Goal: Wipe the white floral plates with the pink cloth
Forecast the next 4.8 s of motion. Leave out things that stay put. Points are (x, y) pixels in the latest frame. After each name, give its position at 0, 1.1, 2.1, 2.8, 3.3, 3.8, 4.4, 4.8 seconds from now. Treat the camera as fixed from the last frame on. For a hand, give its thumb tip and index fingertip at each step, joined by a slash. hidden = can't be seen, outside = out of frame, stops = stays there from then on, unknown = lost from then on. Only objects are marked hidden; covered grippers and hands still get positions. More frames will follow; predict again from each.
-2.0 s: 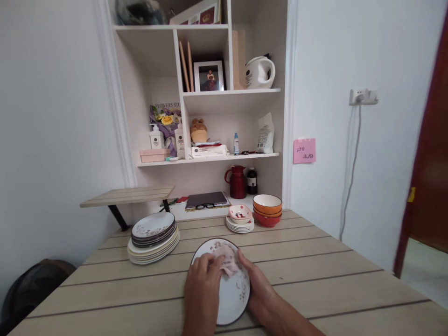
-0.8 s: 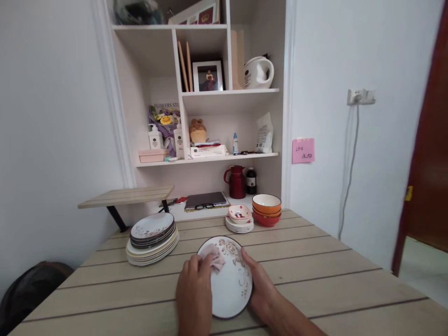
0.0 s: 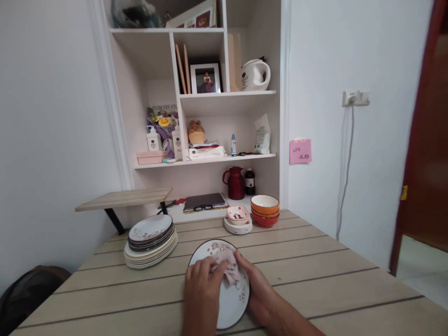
white floral plate with dark rim: (219, 283) (222, 275) (227, 265) (225, 272) (218, 286) (224, 277) (219, 283) (226, 271)
pink cloth: (226, 265) (237, 278) (234, 276) (215, 264) (232, 276) (215, 263) (224, 266) (234, 278)
left hand: (216, 275)/(227, 263) (224, 288)/(237, 278) (224, 286)/(234, 279) (208, 273)/(214, 264) (219, 281)/(230, 271) (207, 272)/(214, 262) (215, 277)/(221, 267) (221, 283)/(231, 277)
right hand: (233, 251)/(216, 259) (240, 247)/(221, 256) (245, 244)/(226, 247) (242, 247)/(224, 251) (233, 252)/(216, 262) (238, 250)/(222, 256) (235, 253)/(219, 260) (242, 248)/(225, 252)

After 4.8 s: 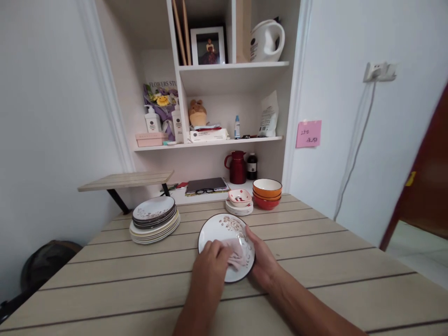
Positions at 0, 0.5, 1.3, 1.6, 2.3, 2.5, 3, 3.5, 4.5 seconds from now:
white floral plate with dark rim: (226, 247) (221, 257) (220, 260) (228, 247) (220, 258) (221, 260) (228, 247) (224, 251) (229, 247)
pink cloth: (234, 253) (219, 241) (222, 242) (220, 245) (228, 246) (215, 241) (235, 252) (241, 258) (227, 238)
left hand: (222, 258)/(231, 252) (210, 247)/(217, 237) (211, 248)/(218, 238) (211, 251)/(220, 241) (215, 251)/(224, 241) (204, 246)/(210, 236) (223, 258)/(234, 248) (230, 261)/(241, 256) (193, 228)/(190, 223)
right hand: (242, 227)/(226, 230) (236, 231)/(220, 236) (233, 232)/(220, 237) (244, 227)/(229, 229) (234, 231)/(220, 238) (234, 232)/(220, 238) (244, 225)/(229, 229) (241, 227)/(224, 236) (242, 228)/(228, 230)

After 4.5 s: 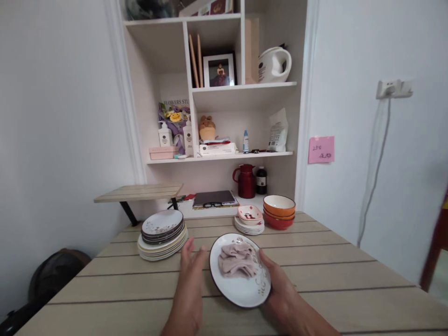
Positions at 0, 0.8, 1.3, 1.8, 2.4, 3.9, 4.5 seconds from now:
white floral plate with dark rim: (240, 271) (238, 271) (232, 265) (238, 270) (237, 270) (238, 272) (239, 276)
pink cloth: (237, 260) (233, 267) (227, 262) (229, 251) (226, 264) (236, 269) (231, 281)
left hand: (203, 247)/(199, 241) (219, 247)/(236, 248) (216, 248)/(232, 248) (221, 248)/(236, 247) (220, 249)/(232, 246) (221, 251)/(231, 249) (222, 250)/(234, 252)
right hand: (254, 251)/(238, 251) (243, 238)/(240, 240) (239, 285)/(222, 256) (239, 266)/(226, 254) (240, 275)/(221, 253) (245, 269)/(233, 258) (232, 268)/(235, 268)

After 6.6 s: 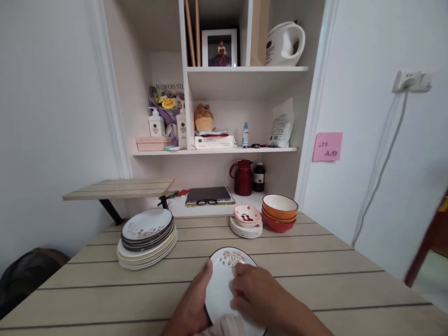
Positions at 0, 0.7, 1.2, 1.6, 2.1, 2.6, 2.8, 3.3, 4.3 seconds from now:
pink cloth: (225, 328) (224, 333) outside outside outside outside (219, 323) (230, 304) (223, 276)
left hand: (217, 262)/(233, 265) (215, 260)/(231, 263) (215, 261)/(228, 262) (216, 261)/(227, 264) (216, 263)/(228, 263) (213, 263)/(233, 275) (215, 261)/(232, 268) (215, 261)/(229, 261) (211, 257)/(233, 261)
right hand: (234, 304)/(238, 304) (233, 306)/(239, 309) (230, 278)/(233, 285) (216, 294)/(215, 300) (237, 265)/(227, 254) outside (223, 330)/(218, 333) (242, 333)/(227, 281) (238, 290)/(226, 278)

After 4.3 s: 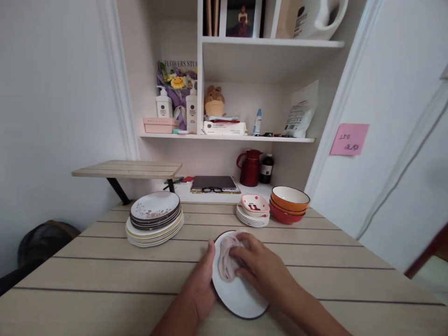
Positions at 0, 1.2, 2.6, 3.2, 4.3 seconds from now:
white floral plate with dark rim: (241, 274) (240, 273) (242, 275) (230, 263) (233, 263)
pink cloth: (229, 259) (227, 262) (234, 252) (217, 266) (223, 273)
left hand: (219, 240)/(239, 245) (220, 242)/(237, 245) (223, 245)/(234, 242) stops
right hand: (244, 272)/(232, 261) (240, 270)/(231, 263) (247, 253)/(245, 251) (239, 274)/(224, 261) (231, 280)/(229, 262)

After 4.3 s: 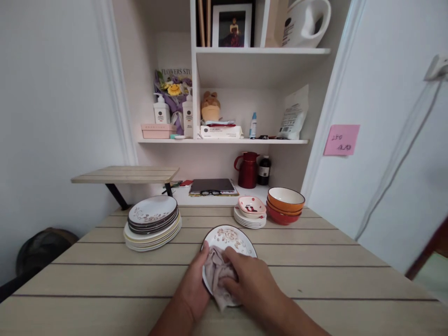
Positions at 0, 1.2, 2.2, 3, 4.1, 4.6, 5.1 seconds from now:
pink cloth: (220, 275) (232, 284) (231, 281) (237, 256) (232, 259) (228, 271) (233, 275)
left hand: (212, 243)/(229, 244) (209, 242)/(228, 243) (206, 241)/(225, 239) (208, 242)/(225, 235) (211, 246)/(219, 242) (213, 248)/(223, 246) (212, 247)/(224, 245)
right hand: (228, 282)/(226, 264) (243, 287)/(228, 271) (242, 282)/(225, 264) (244, 262)/(243, 246) (238, 267)/(231, 245) (227, 275)/(224, 259) (235, 275)/(226, 264)

